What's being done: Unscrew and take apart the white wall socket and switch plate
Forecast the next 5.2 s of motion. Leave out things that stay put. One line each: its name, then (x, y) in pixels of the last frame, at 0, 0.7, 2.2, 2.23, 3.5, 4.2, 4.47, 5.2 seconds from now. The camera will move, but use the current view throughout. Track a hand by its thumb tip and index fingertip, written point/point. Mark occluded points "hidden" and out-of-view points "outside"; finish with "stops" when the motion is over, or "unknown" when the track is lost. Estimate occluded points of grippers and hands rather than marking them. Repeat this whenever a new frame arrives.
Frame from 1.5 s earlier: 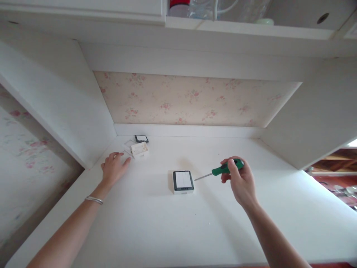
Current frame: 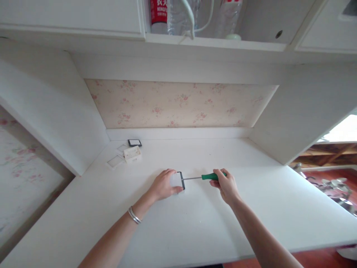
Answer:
green-handled screwdriver: (207, 176) (205, 170) (196, 177) (196, 176) (197, 189) (195, 178) (196, 182) (197, 171)
clear plastic switch cover: (176, 180) (178, 181) (126, 168) (126, 168) (126, 168) (126, 168) (126, 168) hidden
white rocker panel with black border: (177, 181) (177, 181) (169, 180) (169, 179) (168, 181) (168, 181) (168, 180) (135, 173)
left hand: (182, 190)/(178, 173) (182, 189)/(179, 173) (169, 189)/(169, 168) (170, 189)/(170, 169) (172, 193)/(173, 176) (171, 194)/(172, 176) (171, 193)/(172, 174) (142, 175)/(140, 166)
right hand: (214, 169)/(216, 174) (210, 161)/(212, 165) (202, 167)/(204, 173) (202, 168)/(204, 173) (207, 182)/(208, 188) (204, 170)/(203, 175) (206, 175)/(207, 181) (205, 158)/(204, 160)

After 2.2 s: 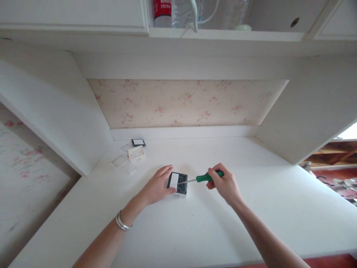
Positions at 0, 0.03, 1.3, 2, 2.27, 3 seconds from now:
green-handled screwdriver: (202, 178) (202, 178) (203, 191) (202, 179) (202, 183) (203, 172)
white rocker panel with black border: (173, 180) (174, 180) (173, 182) (173, 182) (172, 181) (139, 173)
left hand: (174, 190)/(173, 169) (175, 190)/(175, 169) (177, 195)/(178, 177) (176, 195)/(177, 176) (177, 195)/(177, 175) (146, 176)/(144, 166)
right hand: (209, 168)/(210, 174) (209, 169)/(210, 175) (214, 184)/(215, 190) (210, 171)/(210, 176) (212, 176)/(214, 183) (212, 159)/(211, 161)

